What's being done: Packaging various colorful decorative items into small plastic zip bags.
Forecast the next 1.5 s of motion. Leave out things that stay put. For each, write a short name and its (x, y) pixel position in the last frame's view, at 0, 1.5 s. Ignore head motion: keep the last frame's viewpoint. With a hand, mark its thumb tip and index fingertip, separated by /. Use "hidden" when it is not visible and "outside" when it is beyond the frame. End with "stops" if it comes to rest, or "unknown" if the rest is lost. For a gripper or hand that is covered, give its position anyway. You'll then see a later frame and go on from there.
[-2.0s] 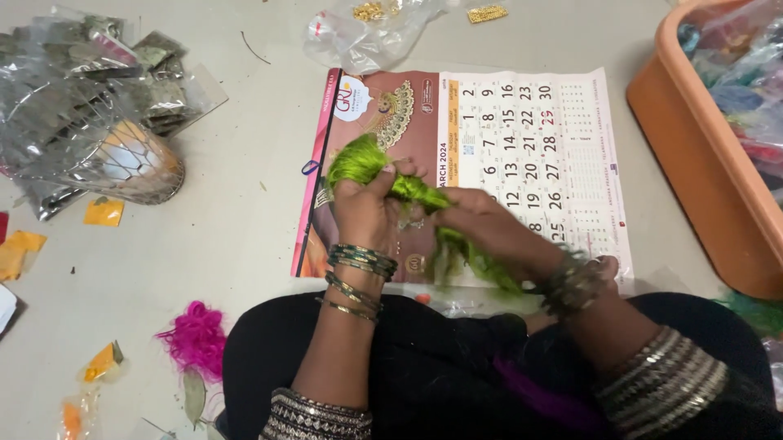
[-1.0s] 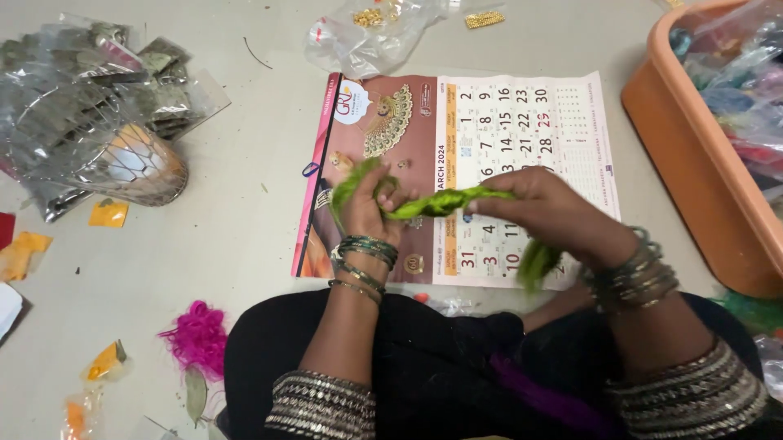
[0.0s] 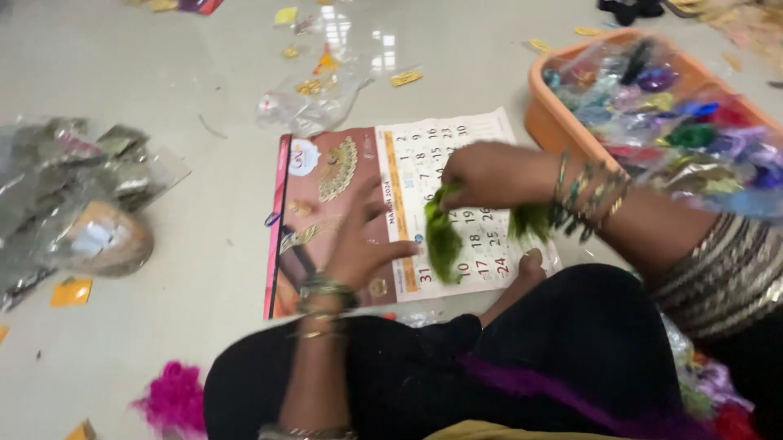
green silk thread bundle: (445, 222) (470, 216)
left hand: (415, 251)/(379, 184) (412, 276)/(412, 283)
right hand: (446, 206)/(454, 193) (491, 222)/(479, 229)

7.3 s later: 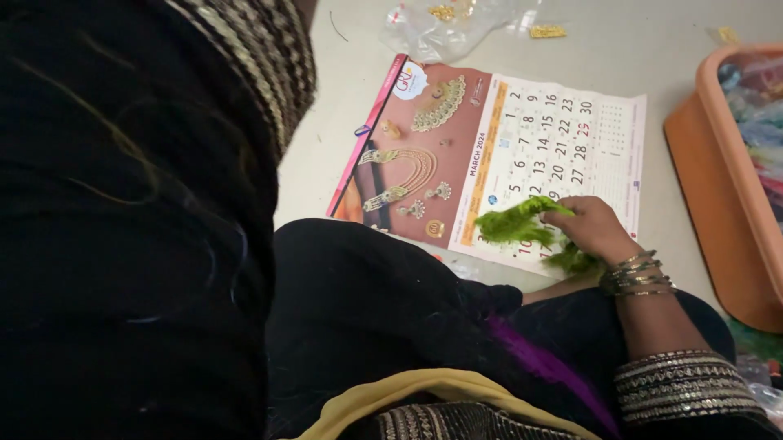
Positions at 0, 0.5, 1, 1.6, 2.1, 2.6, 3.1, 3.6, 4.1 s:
green silk thread bundle: (529, 220) (526, 219) (526, 216) (498, 225) (551, 95) outside outside outside outside
right hand: (545, 219)/(550, 221) (546, 218)/(548, 219) (543, 216)/(547, 218) (481, 224)/(476, 218) unknown

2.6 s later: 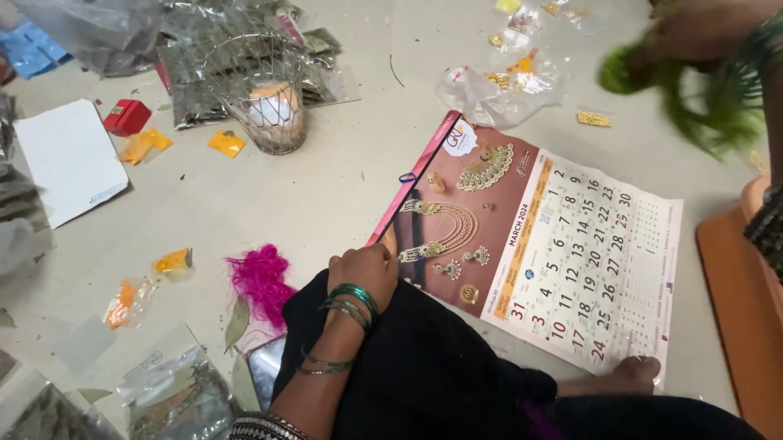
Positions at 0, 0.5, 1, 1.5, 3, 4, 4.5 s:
green silk thread bundle: (679, 88) (694, 73) (605, 61) (652, 91) (512, 300) (513, 286) (543, 292)
left hand: (394, 259)/(386, 264) (392, 256)/(387, 259) (391, 259)/(385, 260) (393, 260)/(382, 262) (517, 279)/(525, 265) (505, 295)/(501, 296) (539, 324)/(554, 237)
right hand: outside/(652, 10) (657, 66)/(654, 83) (713, 46)/(713, 63) (660, 74)/(668, 89) (538, 302)/(527, 282) (528, 310)/(516, 292) (556, 305)/(544, 292)

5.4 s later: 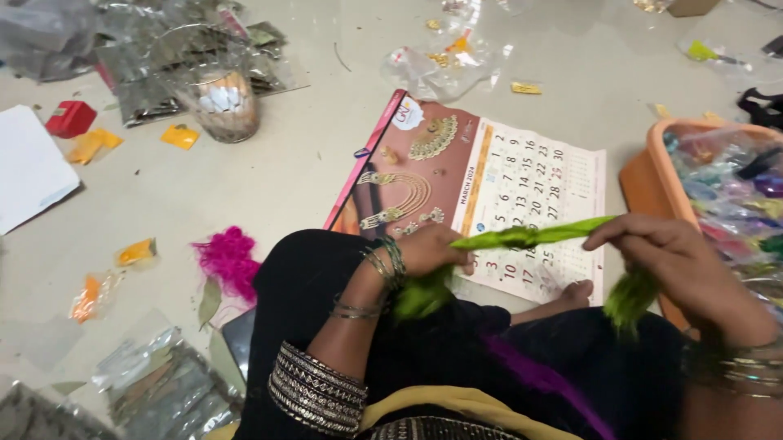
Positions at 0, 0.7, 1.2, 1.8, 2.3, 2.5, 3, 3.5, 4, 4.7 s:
green silk thread bundle: (524, 237) (464, 237) (510, 218) (500, 222) (504, 224) (509, 223) (518, 229) (511, 230) (507, 226) (486, 228)
left hand: (465, 268)/(462, 271) (470, 199)/(480, 210) (510, 223)/(523, 243) (501, 218)/(514, 222) (512, 233)/(514, 235) (508, 233)/(513, 229) (507, 226)/(509, 220) (502, 227)/(508, 220) (502, 224)/(508, 226) (488, 222)/(503, 215)
right hand: (615, 240)/(587, 248) (512, 264)/(496, 267) (527, 200)/(522, 207) (520, 222)/(498, 225) (517, 240)/(518, 244) (523, 240)/(522, 238) (535, 218)/(521, 226) (529, 227)/(508, 228) (528, 214)/(516, 208) (527, 221)/(522, 194)

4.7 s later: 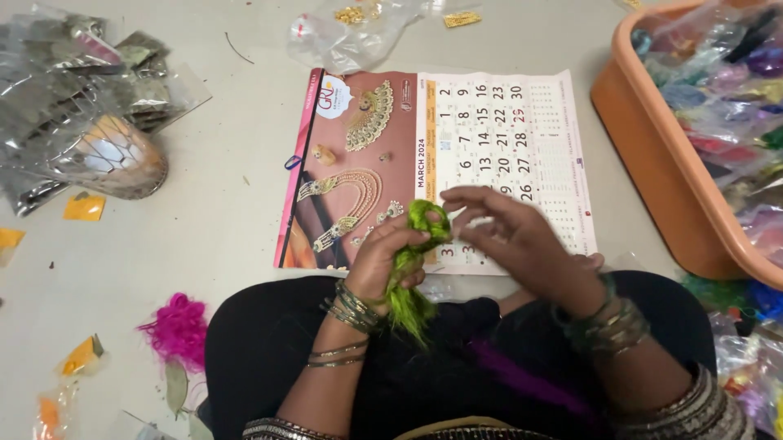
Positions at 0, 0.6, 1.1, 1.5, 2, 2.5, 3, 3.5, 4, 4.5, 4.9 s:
green silk thread bundle: (420, 242) (428, 243) (449, 241) (444, 234) (446, 231) (450, 239) (451, 221) (563, 257) (638, 252) (682, 247) (516, 285)
small clear zip bag: hidden hidden hidden hidden hidden hidden hidden (429, 286) (433, 276) (433, 241) (427, 226)
left hand: (419, 235)/(435, 220) (441, 237)/(443, 234) (435, 231)/(440, 242) (430, 222)/(437, 237) (425, 224)/(434, 232) (450, 259)/(436, 221) (433, 236)/(439, 240) (419, 250)/(420, 234) (421, 276)/(415, 265) (419, 225)/(427, 224) (400, 216)/(405, 211)
right hand: (458, 232)/(446, 198) (454, 249)/(454, 242) (488, 210)/(470, 232) (447, 241)/(444, 221) (492, 206)/(477, 192) (485, 213)/(462, 211) (481, 193)/(487, 167) (546, 240)/(527, 234) (610, 258)/(638, 230) (670, 243)/(688, 231) (468, 240)/(455, 231)

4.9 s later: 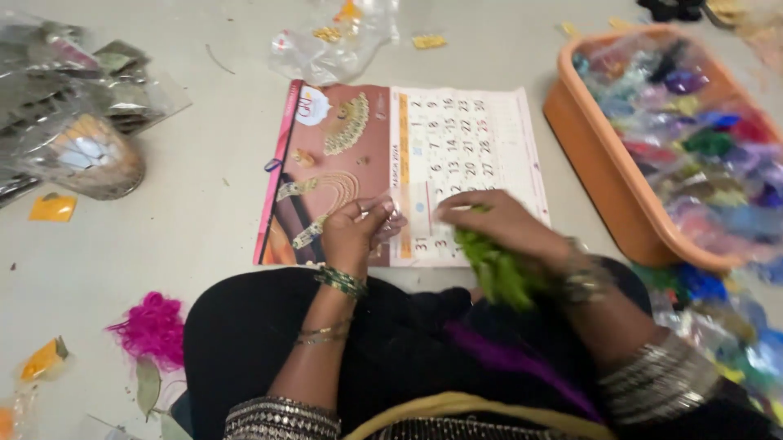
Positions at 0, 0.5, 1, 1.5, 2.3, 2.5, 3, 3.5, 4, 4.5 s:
green silk thread bundle: (492, 259) (447, 203) (472, 192) (440, 212) (436, 206) (442, 210) (455, 191) (465, 190) (437, 227) (557, 192)
small clear zip bag: (410, 214) (402, 213) (391, 208) (391, 209) (365, 228) (367, 220) (370, 230) (387, 229) (394, 227) (509, 191)
left hand: (385, 205)/(388, 202) (398, 219)/(387, 193) (390, 205)/(387, 199) (383, 201)/(386, 189) (343, 205)/(352, 203) (353, 204)/(358, 196) (345, 206)/(358, 209) (369, 220)/(372, 204) (378, 209)/(375, 206) (397, 275)/(383, 274)
right hand: (448, 220)/(436, 215) (425, 202)/(425, 199) (450, 201)/(451, 193) (418, 205)/(415, 205) (439, 185)/(424, 170) (443, 173)/(426, 166) (463, 143)/(440, 157) (468, 139)/(445, 164) (407, 217)/(406, 209) (529, 185)/(533, 189)

